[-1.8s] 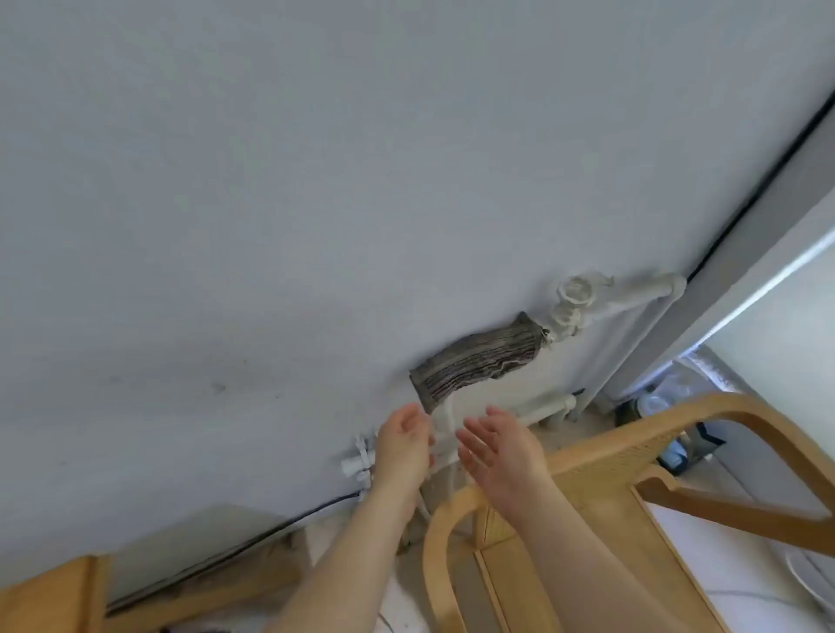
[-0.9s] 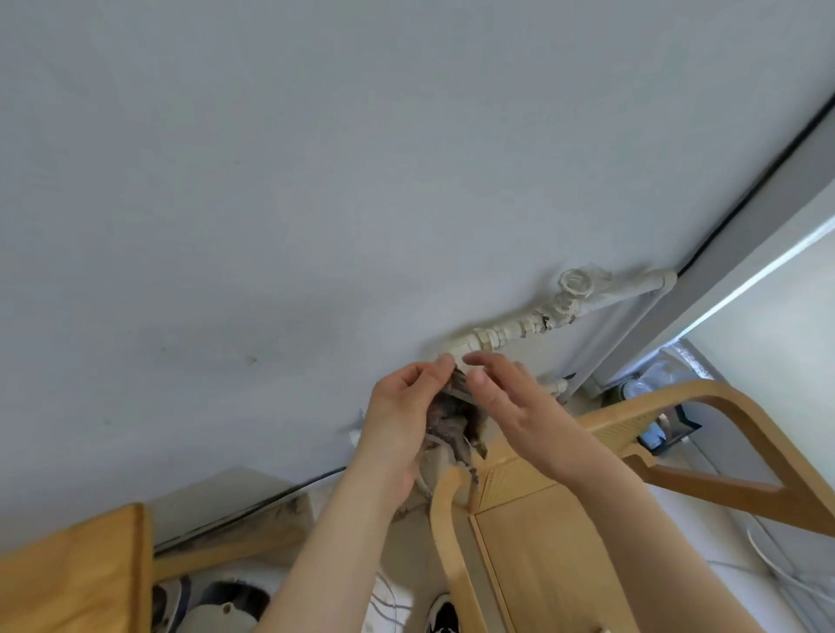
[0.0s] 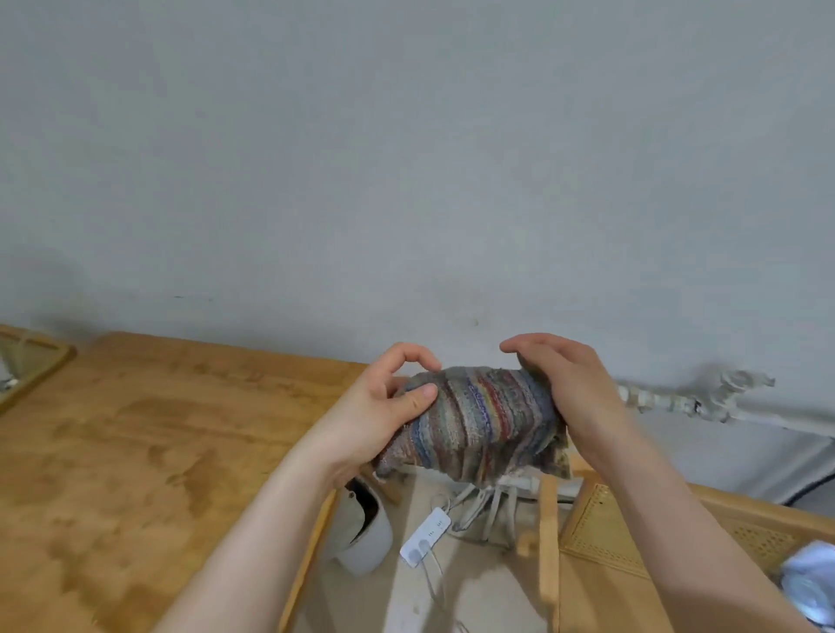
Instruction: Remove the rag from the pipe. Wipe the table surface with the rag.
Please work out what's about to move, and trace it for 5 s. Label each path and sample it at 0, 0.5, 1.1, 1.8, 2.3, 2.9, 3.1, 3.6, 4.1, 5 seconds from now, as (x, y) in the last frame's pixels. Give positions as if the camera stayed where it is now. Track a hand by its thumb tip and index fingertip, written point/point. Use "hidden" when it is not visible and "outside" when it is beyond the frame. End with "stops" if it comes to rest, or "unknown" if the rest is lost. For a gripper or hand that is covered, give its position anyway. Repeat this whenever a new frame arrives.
gray striped rag: (475, 420) (210, 553) (147, 616) outside outside (101, 620) (139, 623) (120, 623) (44, 576) outside
left hand: (436, 386)/(441, 373) (190, 551)/(182, 536) (107, 606)/(109, 627) outside/(191, 624) outside outside/(28, 596) outside/(29, 588) outside/(33, 587) outside outside
right hand: (515, 348)/(495, 354) (280, 523)/(305, 529) (236, 531)/(220, 556) outside/(226, 586) outside outside/(119, 596) outside/(154, 602) outside/(137, 600) (23, 577)/(78, 546) outside

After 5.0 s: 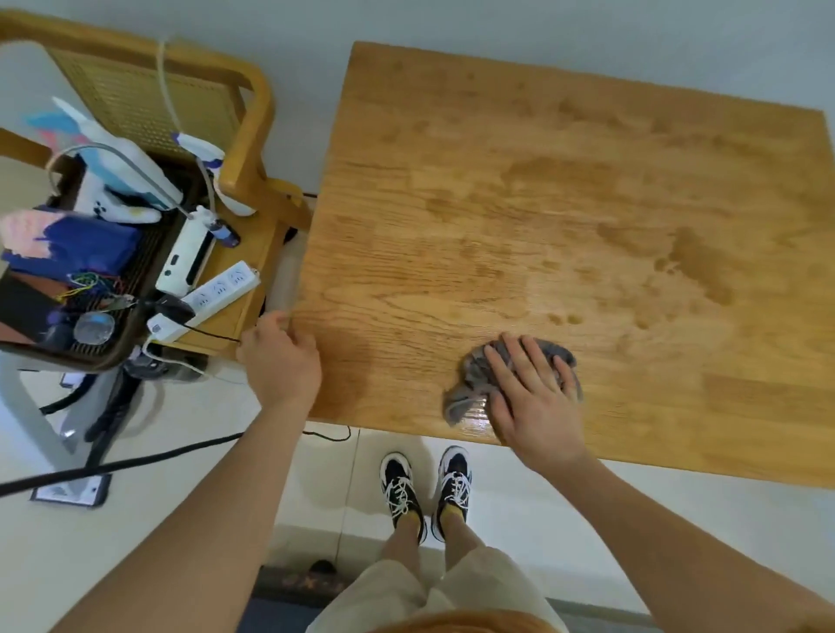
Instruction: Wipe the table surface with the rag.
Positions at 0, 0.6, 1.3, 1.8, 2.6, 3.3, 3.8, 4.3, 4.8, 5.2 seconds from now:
gray striped rag: (511, 371) (494, 363) (479, 369) (383, 371) (496, 370) (384, 321) (394, 310) (391, 290) (458, 389) (381, 377)
left hand: (296, 329)/(288, 316) (273, 317)/(296, 343) (292, 287)/(304, 294) (314, 256)/(309, 265) (315, 256)/(311, 269) (318, 256)/(312, 266) (314, 261)/(310, 264) (336, 229)/(329, 201) (375, 352)/(407, 337) (352, 290)/(374, 276)
right hand: (496, 389)/(495, 349) (480, 379)/(469, 340) (462, 380)/(479, 346) (361, 388)/(362, 342) (473, 363)/(506, 341) (353, 329)/(356, 292) (360, 302)/(384, 279) (364, 281)/(399, 262) (435, 377)/(475, 369) (361, 382)/(382, 354)

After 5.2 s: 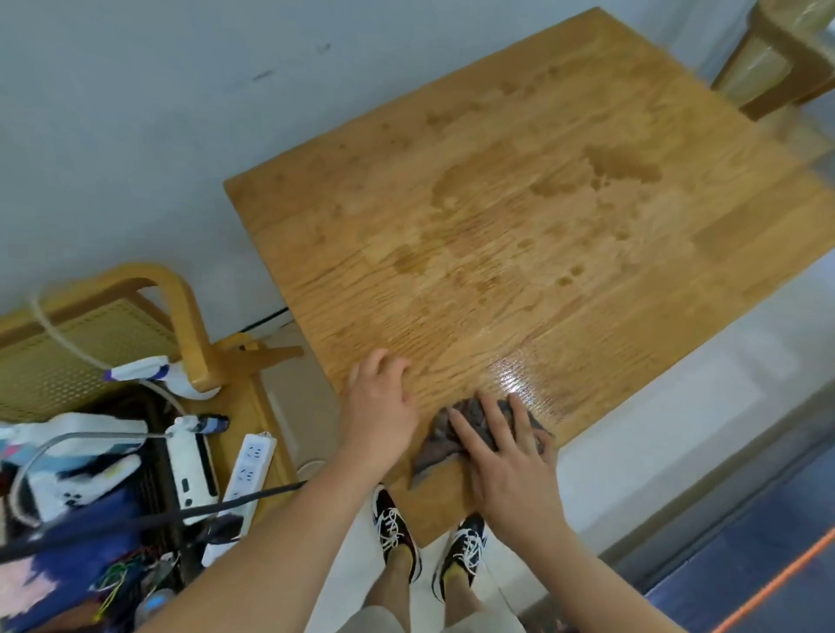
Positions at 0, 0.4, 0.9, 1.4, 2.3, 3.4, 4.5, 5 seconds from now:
gray striped rag: (480, 433) (446, 412) (367, 310) (291, 203) (284, 179) (333, 229) (358, 135) (382, 156)
left hand: (402, 383)/(407, 356) (286, 297)/(293, 311) (282, 281)/(317, 290) (263, 278)/(291, 280) (265, 270)/(295, 285) (264, 274)/(290, 287) stops
right hand: (470, 452)/(463, 414) (420, 441)/(418, 392) (341, 333)/(331, 298) (267, 214)/(265, 189) (262, 190)/(254, 176) (319, 236)/(299, 221) (344, 148)/(331, 122) (371, 163)/(360, 145)

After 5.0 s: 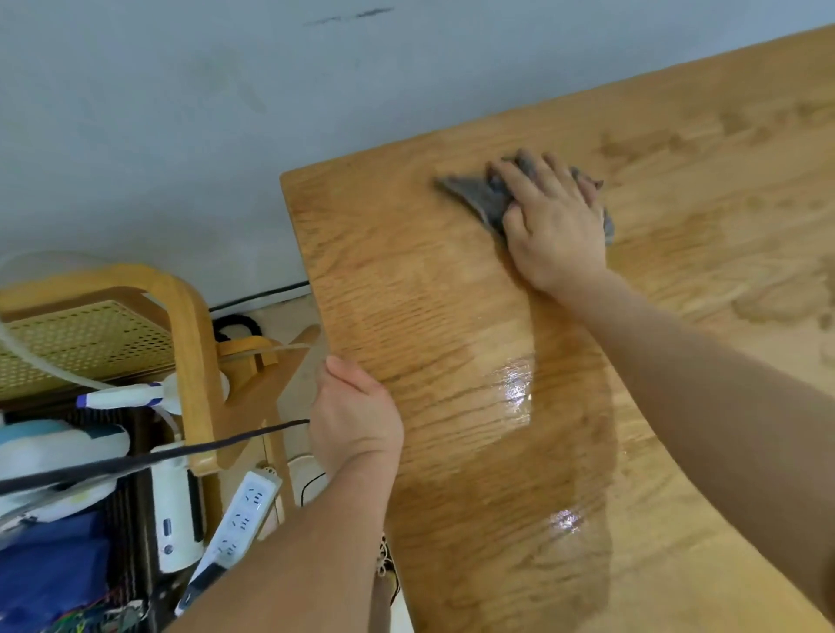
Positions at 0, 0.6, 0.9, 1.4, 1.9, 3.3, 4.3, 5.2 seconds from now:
gray striped rag: (528, 198) (500, 335) (468, 377) (660, 516) (749, 553) (663, 559) (517, 265) (552, 417)
left hand: (323, 358)/(348, 370) (322, 358)/(345, 371) (325, 360)/(338, 368) (367, 407)/(357, 337) (498, 475)/(480, 408) (486, 477)/(473, 409) (483, 471)/(471, 408) (477, 481)/(466, 423)
right hand: (512, 207)/(498, 168) (474, 346)/(464, 296) (446, 395)/(444, 343) (622, 509)/(650, 459) (731, 555)/(742, 503) (618, 565)/(610, 505) (492, 294)/(472, 244) (535, 448)/(510, 396)

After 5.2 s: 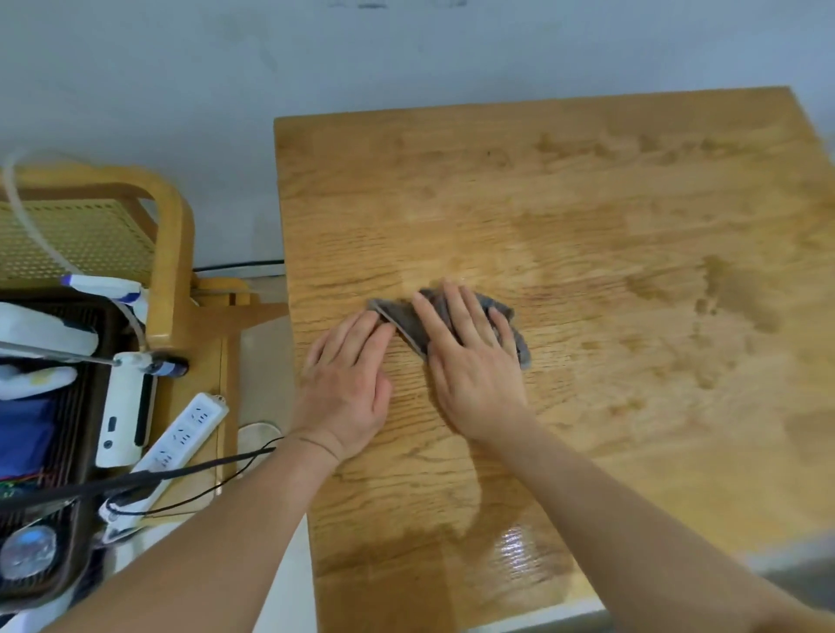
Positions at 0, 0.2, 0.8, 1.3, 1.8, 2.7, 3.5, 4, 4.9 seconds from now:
gray striped rag: (453, 324) (487, 398) (491, 141) (469, 143) (470, 187) (500, 154) (497, 141) (511, 389) (615, 407)
left hand: (382, 367)/(386, 328) (388, 342)/(385, 303) (428, 253)/(407, 229) (425, 256)/(410, 242) (425, 258)/(411, 244) (430, 253)/(412, 239) (425, 260)/(411, 240) (422, 263)/(414, 240) (483, 392)/(492, 343)
right hand: (436, 350)/(421, 300) (472, 431)/(451, 390) (468, 149)/(466, 117) (460, 155)/(443, 127) (467, 199)/(446, 175) (483, 165)/(477, 130) (484, 153)/(473, 123) (482, 423)/(483, 369) (605, 423)/(619, 384)

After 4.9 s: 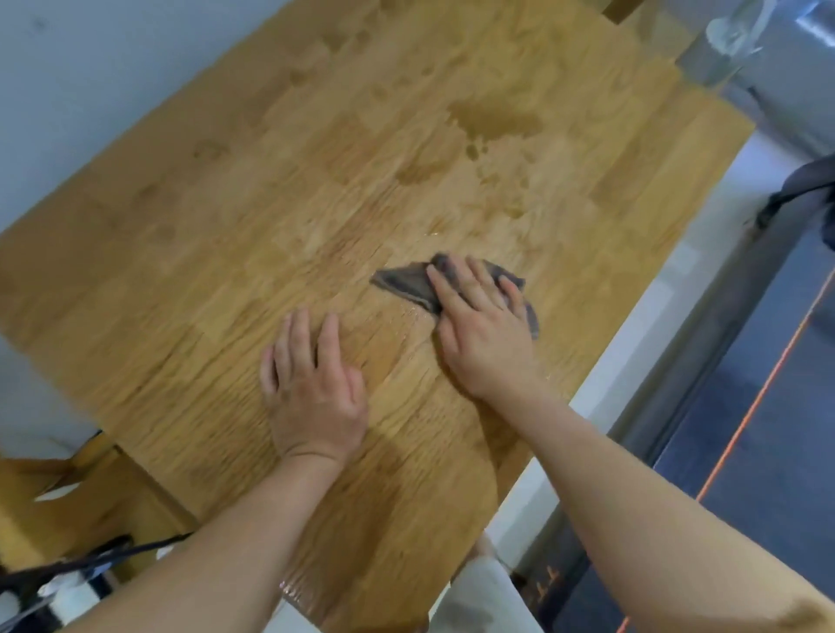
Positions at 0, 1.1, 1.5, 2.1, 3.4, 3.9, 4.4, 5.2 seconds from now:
gray striped rag: (459, 290) (370, 280) (478, 349) (525, 348) (427, 307) (365, 202) (342, 147) (191, 189)
left hand: (344, 367)/(326, 319) (341, 361)/(324, 319) (338, 360)/(321, 316) (340, 362)/(322, 317) (337, 359)/(322, 317) (337, 359)/(324, 322) (291, 243)/(254, 222) (295, 255)/(293, 259)
right hand: (458, 310)/(451, 267) (355, 315)/(342, 275) (439, 379)/(446, 331) (484, 370)/(498, 326) (427, 342)/(391, 312) (370, 245)/(341, 214) (327, 168)/(305, 139) (197, 215)/(172, 213)

